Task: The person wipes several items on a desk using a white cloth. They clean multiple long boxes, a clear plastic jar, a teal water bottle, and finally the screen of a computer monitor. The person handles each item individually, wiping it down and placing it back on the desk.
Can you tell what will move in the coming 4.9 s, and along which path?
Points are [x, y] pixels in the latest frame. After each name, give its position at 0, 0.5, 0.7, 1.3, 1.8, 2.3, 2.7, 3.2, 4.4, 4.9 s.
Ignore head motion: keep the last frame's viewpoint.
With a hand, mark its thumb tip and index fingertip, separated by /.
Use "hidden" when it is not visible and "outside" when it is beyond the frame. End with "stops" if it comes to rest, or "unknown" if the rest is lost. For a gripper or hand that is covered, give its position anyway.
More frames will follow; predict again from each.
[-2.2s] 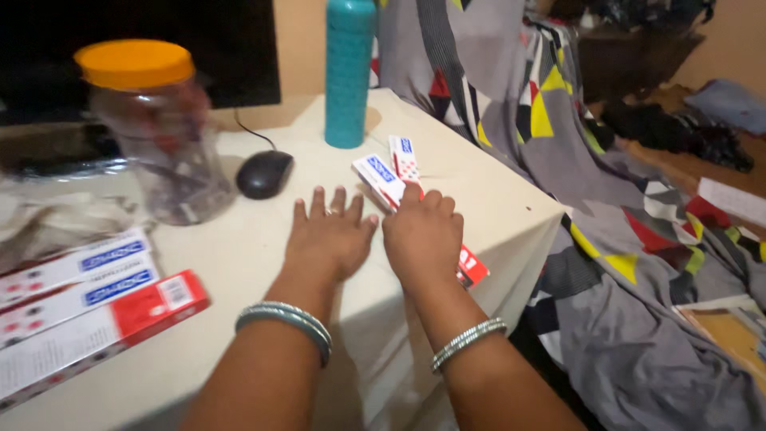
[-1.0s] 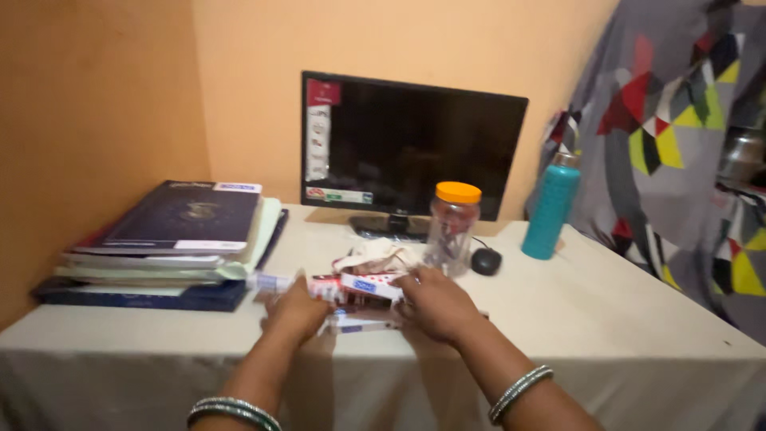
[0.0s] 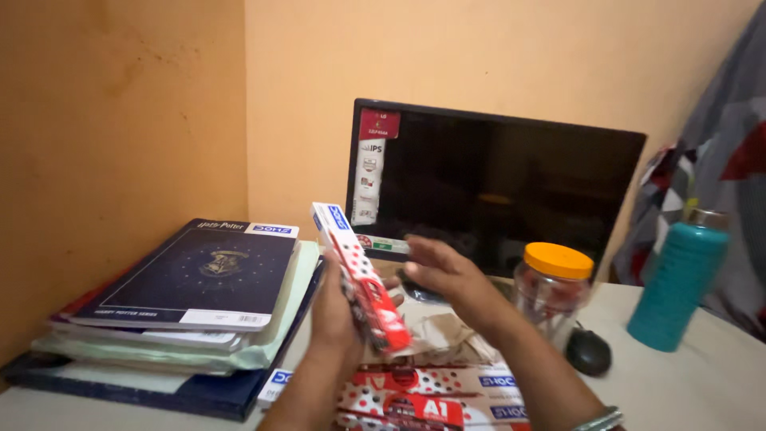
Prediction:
red and white DOMS pencil box: [360, 278] [365, 275] [374, 280] [404, 289] [422, 266] [415, 246] [414, 238] [418, 233] [234, 267] [192, 273]
white cloth: [445, 339] [440, 259] [369, 275] [435, 289] [436, 294] [412, 316] [410, 313] [422, 310] [405, 314] [403, 318]
left hand: [331, 255]/[370, 254] [338, 257]/[378, 278] [364, 275]/[383, 273] [405, 291]/[420, 297] [405, 290]/[408, 279] [383, 277]/[405, 281] [392, 284]/[395, 271] [405, 305]/[402, 268] [315, 265]/[318, 269] [360, 275]/[360, 271]
right hand: [412, 269]/[412, 242] [443, 258]/[448, 225] [369, 307]/[366, 280] [434, 268]/[424, 265] [443, 269]/[437, 267] [411, 296]/[406, 286] [407, 298]/[404, 284] [424, 285]/[416, 275] [392, 317]/[399, 292] [394, 320]/[397, 294]

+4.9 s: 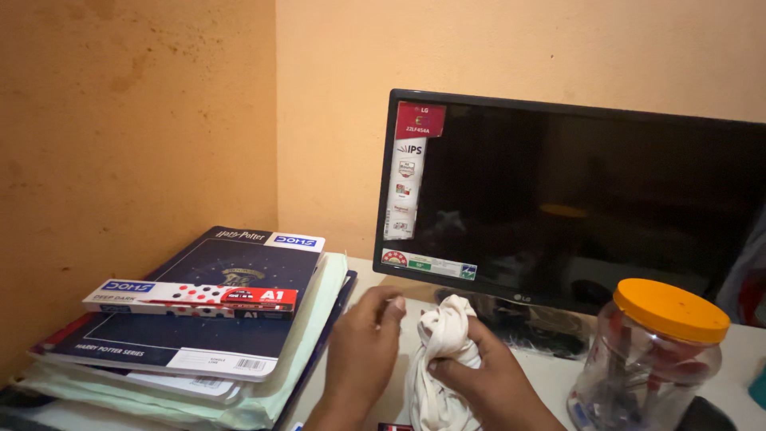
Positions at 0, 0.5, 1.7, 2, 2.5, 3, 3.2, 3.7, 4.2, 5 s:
red and white DOMS pencil box: [194, 298] [202, 302] [191, 276] [191, 284] stops
red and white DOMS pencil box: hidden outside outside [345, 400] [383, 351] [413, 294] [443, 327] [417, 309] [457, 337] [436, 273]
white cloth: [443, 363] [444, 366] [434, 372] [443, 371] [467, 359] [415, 337] [482, 313] [421, 344] [498, 324] [438, 355]
left hand: [391, 305]/[391, 297] [250, 311]/[254, 290] [230, 284]/[216, 274] [346, 424]/[367, 392] [339, 415]/[349, 386] [392, 316]/[418, 310] [418, 329]/[443, 345] [385, 311]/[419, 319] [439, 335]/[463, 357] [410, 318]/[436, 315]
right hand: [431, 364]/[435, 326] [428, 362]/[435, 331] [423, 374]/[428, 338] [433, 360]/[438, 329] [463, 339]/[467, 313] [408, 367]/[411, 320] [466, 313]/[477, 286] [419, 357]/[413, 332] [509, 295]/[498, 286] [429, 339]/[424, 324]

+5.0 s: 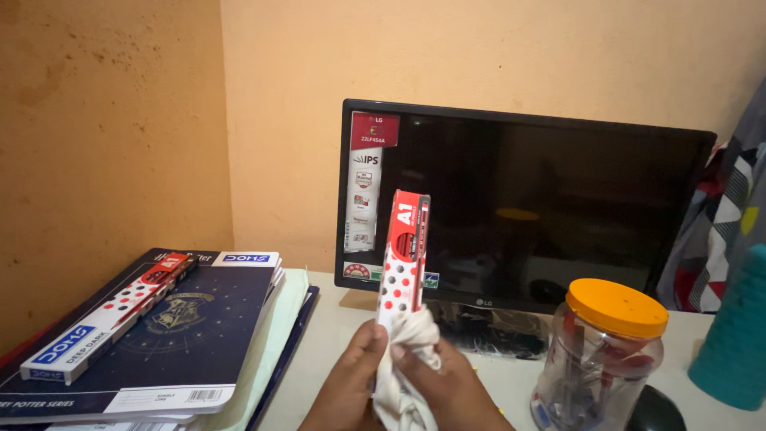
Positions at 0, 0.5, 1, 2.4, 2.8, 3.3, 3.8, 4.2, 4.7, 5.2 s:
red and white DOMS pencil box: [401, 281] [374, 249] [384, 258] [420, 275] [453, 234] [613, 310] outside outside outside outside
left hand: [376, 330]/[404, 323] [380, 328]/[402, 313] [373, 328]/[396, 322] [403, 360]/[401, 327] [462, 362]/[455, 314] outside outside outside outside outside
right hand: [397, 350]/[391, 334] [398, 357]/[393, 332] [388, 390]/[386, 359] [423, 337]/[415, 331] [489, 335]/[477, 322] outside outside outside outside outside

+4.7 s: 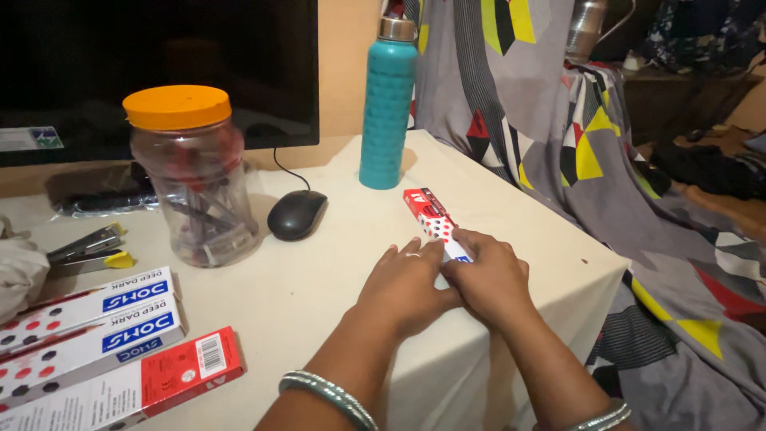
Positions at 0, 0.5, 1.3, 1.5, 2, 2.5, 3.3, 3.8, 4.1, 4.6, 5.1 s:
red and white DOMS pencil box: [438, 227] [448, 222] [455, 221] [479, 216] [479, 216] [479, 216] [479, 216] [479, 216] [479, 216] hidden hidden
red and white DOMS pencil box: [102, 399] [102, 399] [102, 399] [102, 399] [102, 399] outside outside outside outside outside outside
white cloth: [19, 273] [19, 273] [19, 273] [19, 273] [19, 273] [19, 273] [19, 273] [19, 273] outside outside outside
left hand: [463, 297]/[437, 245] [456, 289]/[445, 243] [449, 289]/[444, 245] [444, 297]/[431, 248] [259, 426]/[263, 384] outside outside outside outside outside outside
right hand: [445, 266]/[456, 234] [456, 257]/[459, 235] [453, 249]/[449, 227] [438, 254]/[432, 240] [267, 351]/[272, 309] outside/[30, 423] outside outside outside outside outside

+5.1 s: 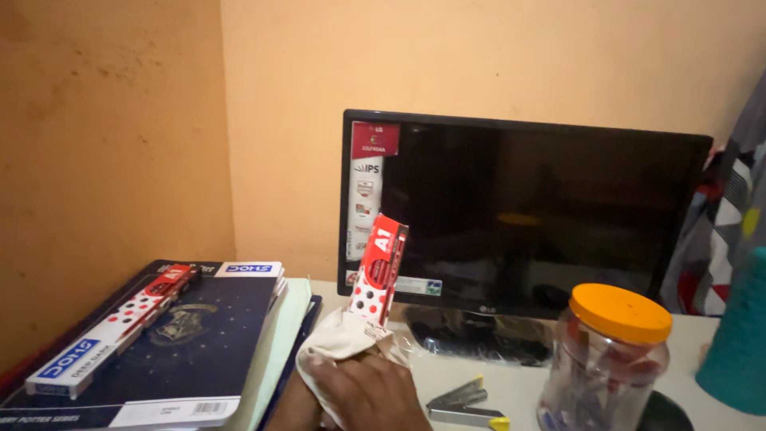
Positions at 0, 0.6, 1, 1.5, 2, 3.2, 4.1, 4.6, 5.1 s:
red and white DOMS pencil box: [369, 305] [376, 327] [379, 316] [379, 322] [353, 338] [380, 337] [357, 340] [381, 368] [378, 363]
white cloth: [345, 344] [375, 339] [375, 335] [392, 333] [395, 365] [413, 356] [369, 347] [449, 298] [426, 301]
left hand: [341, 327]/[366, 320] [346, 331]/[389, 320] [345, 347]/[371, 322] [347, 333]/[380, 328] [331, 328]/[360, 329] [356, 343]/[378, 328] [345, 342]/[372, 333] [373, 372]/[398, 359] [370, 353]/[402, 350]
right hand: [332, 390]/[324, 357] [359, 390]/[365, 355] [364, 391]/[361, 364] [379, 373]/[383, 334] [378, 366]/[383, 344] [395, 347]/[403, 333] [351, 390]/[348, 353] [430, 325]/[431, 300] [421, 345]/[413, 312]

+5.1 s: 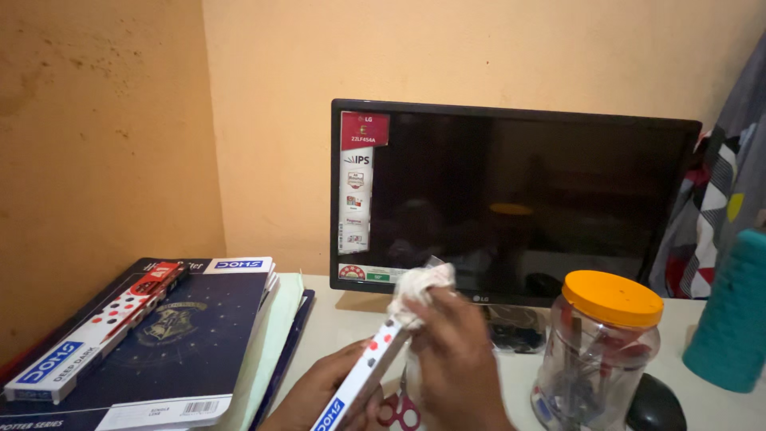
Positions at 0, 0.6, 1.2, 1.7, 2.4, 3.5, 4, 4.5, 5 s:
red and white DOMS pencil box: [373, 357] [359, 336] [376, 334] [351, 332] [390, 289] [469, 281] outside outside outside
white cloth: [421, 293] [359, 336] [403, 353] [394, 375] hidden [388, 381] stops
left hand: [365, 347]/[397, 343] [344, 340]/[372, 340] [363, 334]/[395, 341] [342, 330]/[346, 316] [383, 362]/[378, 312] [467, 418]/[454, 316] outside outside outside
right hand: [417, 338]/[409, 304] [355, 382]/[339, 359] [396, 334]/[394, 317] [370, 351]/[391, 342] [381, 364]/[420, 293] [492, 380]/[527, 300] outside outside outside

